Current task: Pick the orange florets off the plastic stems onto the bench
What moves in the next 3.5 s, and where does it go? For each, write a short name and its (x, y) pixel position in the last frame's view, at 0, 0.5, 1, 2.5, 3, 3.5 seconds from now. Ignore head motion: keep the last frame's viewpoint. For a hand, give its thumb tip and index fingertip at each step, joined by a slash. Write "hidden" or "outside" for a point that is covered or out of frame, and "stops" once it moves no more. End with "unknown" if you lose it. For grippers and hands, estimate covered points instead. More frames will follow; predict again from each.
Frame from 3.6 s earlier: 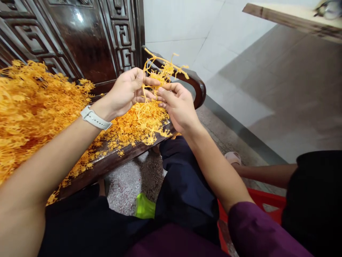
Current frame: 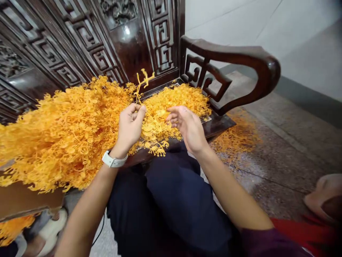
orange plastic flower sprig: (147, 118) (153, 124) (162, 127) (155, 126) (153, 128) (157, 126)
left hand: (147, 106)/(143, 115) (152, 113)/(148, 121) (162, 119)/(156, 124) (151, 119)/(149, 121) (165, 130)/(157, 132) (161, 126)/(152, 129)
right hand: (176, 107)/(168, 114) (169, 111)/(168, 115) (173, 113)/(174, 114) (171, 112)/(166, 116) (169, 108)/(161, 114) (169, 108)/(168, 112)

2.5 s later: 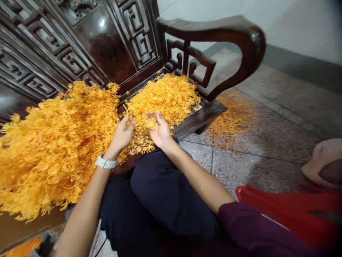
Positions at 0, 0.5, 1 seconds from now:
left hand: (136, 121)/(134, 123) (150, 131)/(144, 133) (145, 128)/(138, 131)

